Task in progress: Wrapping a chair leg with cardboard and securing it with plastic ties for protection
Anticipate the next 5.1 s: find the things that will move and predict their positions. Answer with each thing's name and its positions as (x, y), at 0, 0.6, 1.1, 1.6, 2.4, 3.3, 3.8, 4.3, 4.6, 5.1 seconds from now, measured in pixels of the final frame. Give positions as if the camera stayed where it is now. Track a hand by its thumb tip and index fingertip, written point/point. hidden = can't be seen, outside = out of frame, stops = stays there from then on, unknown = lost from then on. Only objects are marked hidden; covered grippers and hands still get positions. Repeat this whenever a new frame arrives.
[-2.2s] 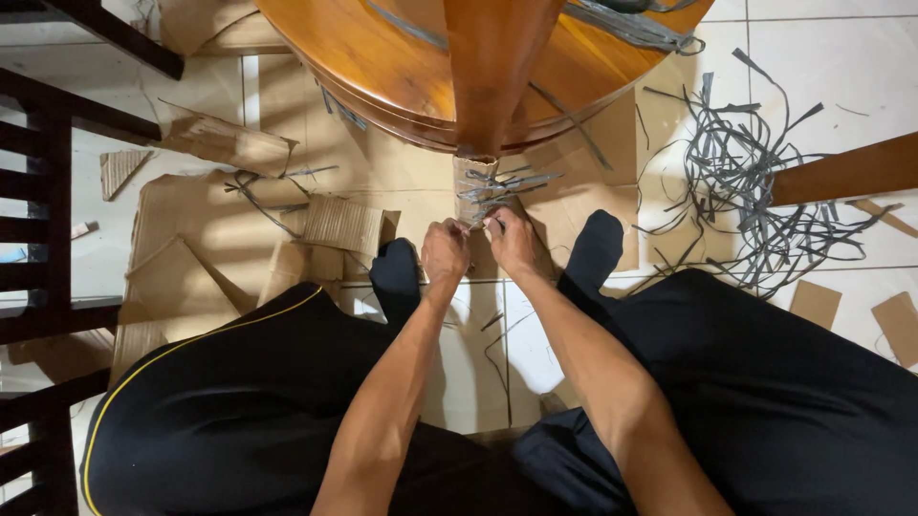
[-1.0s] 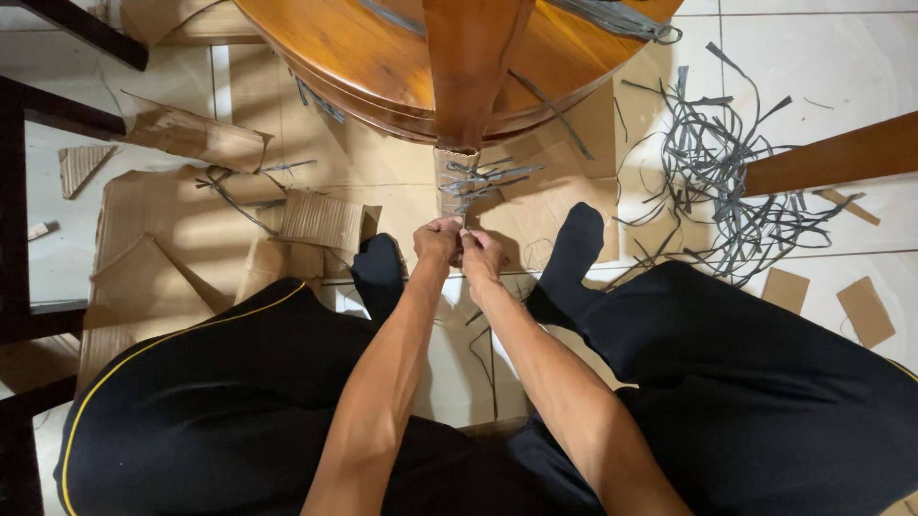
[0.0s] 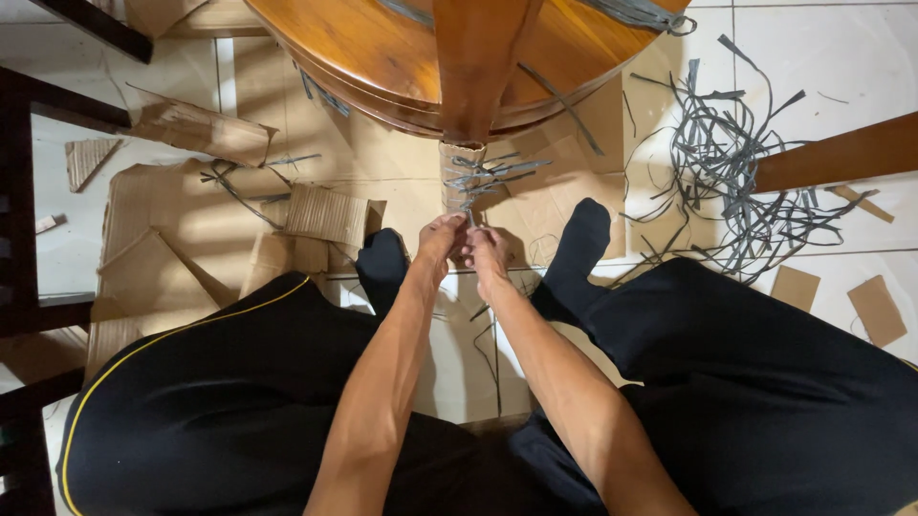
left hand: (461, 216)/(461, 219) (473, 230)/(477, 231) (458, 240)/(458, 240) (458, 235)/(459, 235) (462, 220)/(461, 220) (465, 211)/(460, 209) (469, 214)/(464, 211) stops
right hand: (472, 227)/(471, 228) (495, 215)/(496, 211) (492, 212)/(488, 210) (480, 219)/(484, 214) (479, 211)/(481, 211) (477, 212)/(480, 210) stops

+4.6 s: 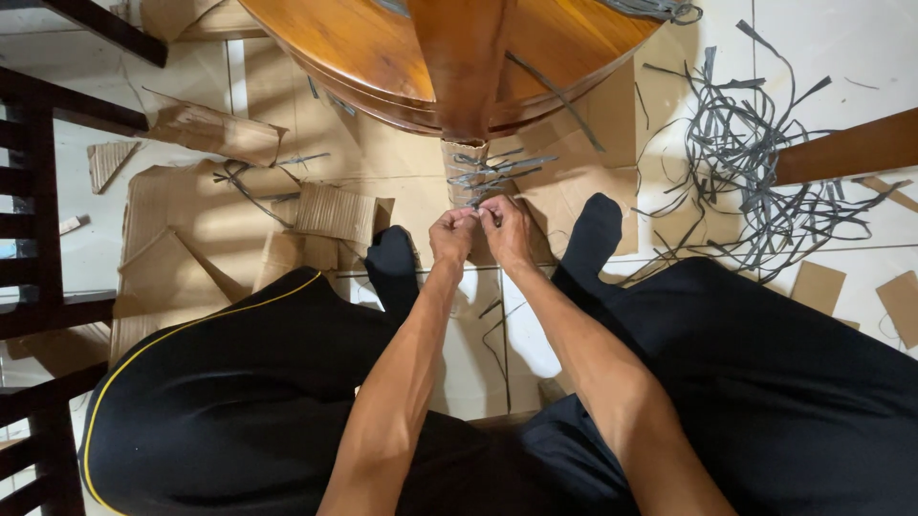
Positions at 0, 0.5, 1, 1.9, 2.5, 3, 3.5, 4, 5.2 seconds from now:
left hand: (476, 216)/(472, 211) (474, 218)/(474, 213) (472, 221)/(474, 215) (474, 222)/(476, 225) (458, 239)/(460, 239) (464, 224)/(463, 226) (470, 220)/(465, 226) (477, 219)/(476, 220) (476, 207)/(464, 214)
right hand: (480, 213)/(480, 209) (480, 211)/(482, 207) (475, 212)/(478, 208) (489, 223)/(487, 218) (503, 217)/(501, 221) (498, 214)/(498, 207) (488, 209)/(489, 213) (491, 206)/(494, 213) (485, 215)/(486, 218)

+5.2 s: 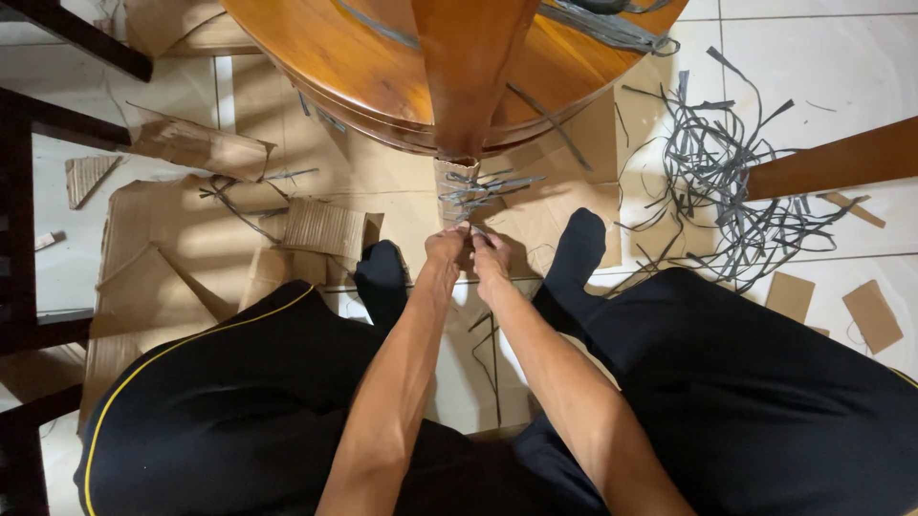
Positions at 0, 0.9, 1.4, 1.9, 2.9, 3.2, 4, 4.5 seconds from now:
left hand: (466, 223)/(454, 230) (470, 224)/(460, 230) (469, 226)/(463, 228) (465, 229)/(464, 231) (457, 261)/(452, 256) (465, 269)/(460, 265) (480, 298)/(471, 276) (438, 258)/(329, 151)
right hand: (475, 231)/(475, 234) (474, 224)/(472, 218) (474, 222)/(473, 221) (473, 223)/(470, 225) (492, 261)/(485, 261) (483, 257)/(480, 255) (498, 230)/(496, 212) (640, 128)/(645, 59)

